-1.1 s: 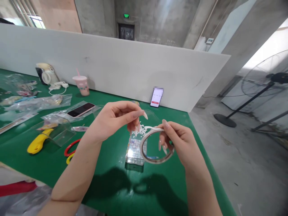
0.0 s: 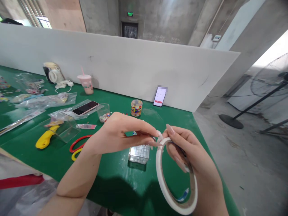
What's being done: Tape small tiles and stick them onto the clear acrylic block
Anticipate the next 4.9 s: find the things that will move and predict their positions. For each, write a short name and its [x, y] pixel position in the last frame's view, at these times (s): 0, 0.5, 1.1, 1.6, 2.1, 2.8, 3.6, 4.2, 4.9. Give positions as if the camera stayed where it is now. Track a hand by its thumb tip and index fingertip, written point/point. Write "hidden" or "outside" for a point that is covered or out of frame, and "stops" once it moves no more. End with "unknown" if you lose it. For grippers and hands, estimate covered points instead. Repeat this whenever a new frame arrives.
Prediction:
white tape roll: [176, 176] [177, 179] [180, 184] [183, 184] [161, 196] [164, 176] [168, 157] stops
small silver-gray tile: hidden [156, 136] hidden hidden hidden [151, 132] [162, 142] [172, 152] [176, 150]
left hand: [155, 139]/[163, 143] [156, 136]/[157, 139] [167, 127]/[154, 131] [164, 120]/[154, 131] [123, 86]/[120, 95] [147, 132]/[152, 130] [156, 141]/[166, 142] [177, 155]/[172, 127] [166, 161]/[166, 164]
right hand: [166, 125]/[161, 144] [166, 126]/[161, 148] [165, 128]/[163, 152] [167, 129]/[169, 153] [163, 147]/[158, 170] [159, 132]/[159, 122] [189, 145]/[158, 125] [174, 147]/[169, 146] [178, 145]/[174, 145]

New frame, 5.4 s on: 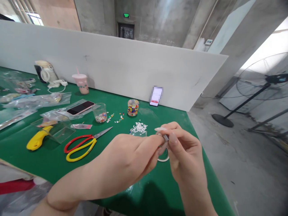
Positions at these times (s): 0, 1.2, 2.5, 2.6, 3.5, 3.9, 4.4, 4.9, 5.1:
small silver-gray tile: [166, 138] [163, 137] [161, 134] [161, 135] [166, 137] [165, 137] [163, 138] stops
left hand: [155, 150]/[152, 160] [152, 146]/[155, 151] [151, 142]/[150, 155] [152, 142]/[151, 155] [150, 141]/[150, 152] stops
right hand: [167, 135]/[162, 135] [168, 129]/[154, 132] [162, 130]/[155, 133] [163, 129]/[155, 133] [171, 126]/[160, 138] [169, 127]/[157, 133] [167, 128]/[155, 134] [167, 128]/[156, 133] [165, 130]/[155, 134]

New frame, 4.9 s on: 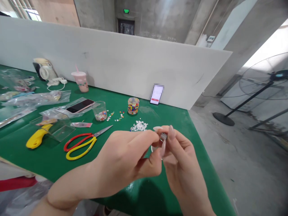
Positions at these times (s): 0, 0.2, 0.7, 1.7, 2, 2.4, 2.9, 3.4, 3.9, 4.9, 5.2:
left hand: [150, 142]/[148, 153] [150, 142]/[149, 152] [152, 142]/[151, 152] [154, 144]/[154, 153] [152, 144]/[151, 158] [151, 145]/[155, 151] [153, 143]/[150, 153] [153, 142]/[152, 151] stops
right hand: [169, 128]/[157, 133] [166, 129]/[156, 133] [164, 130]/[154, 136] [164, 130]/[155, 133] [167, 130]/[157, 133] [169, 131]/[157, 131] [168, 129]/[154, 129] [166, 129]/[154, 129] [165, 129]/[152, 129] [167, 130]/[156, 129] [167, 130]/[155, 130]

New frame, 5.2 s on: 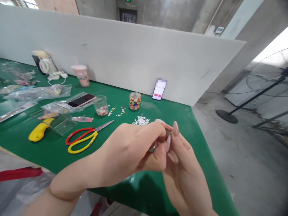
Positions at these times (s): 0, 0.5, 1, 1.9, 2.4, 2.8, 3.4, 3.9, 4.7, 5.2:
left hand: [156, 138]/[156, 148] [153, 140]/[157, 148] [152, 141]/[157, 147] [150, 139]/[153, 144] [149, 139]/[153, 145] [148, 138]/[153, 142] [146, 139]/[151, 143] [154, 142]/[154, 147] [150, 140]/[150, 146] [154, 141]/[154, 146]

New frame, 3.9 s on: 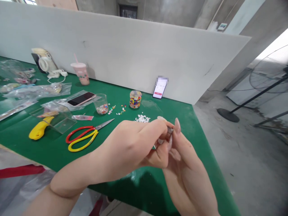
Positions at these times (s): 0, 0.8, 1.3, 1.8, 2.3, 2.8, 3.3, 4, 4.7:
small silver-gray tile: [171, 131] [171, 130] [170, 129] [170, 130] [169, 130] [171, 130] [170, 127] [192, 132] [180, 135]
left hand: [156, 141]/[156, 146] [152, 139]/[152, 145] [155, 140]/[155, 145] [153, 141]/[156, 145] [154, 139]/[152, 145] [156, 136]/[156, 145] [153, 138]/[157, 143] [175, 148]/[161, 157] [170, 145]/[164, 133]
right hand: [177, 120]/[160, 120] [174, 121]/[159, 121] [175, 122]/[159, 122] [175, 121]/[161, 122] [174, 121]/[159, 123] [176, 121]/[161, 122] [177, 124]/[159, 120] [200, 123]/[177, 138] [170, 139]/[167, 138]

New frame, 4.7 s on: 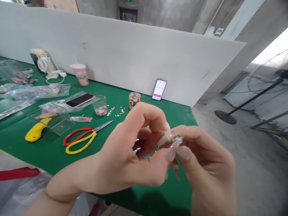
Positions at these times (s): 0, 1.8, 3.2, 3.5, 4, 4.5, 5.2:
left hand: [169, 149]/[163, 138] [173, 143]/[192, 133] [179, 140]/[195, 137] [181, 143]/[201, 137] [177, 144]/[195, 135] [181, 140]/[198, 133] [178, 145]/[194, 136]
right hand: [168, 143]/[165, 143] [176, 149]/[170, 141] unknown

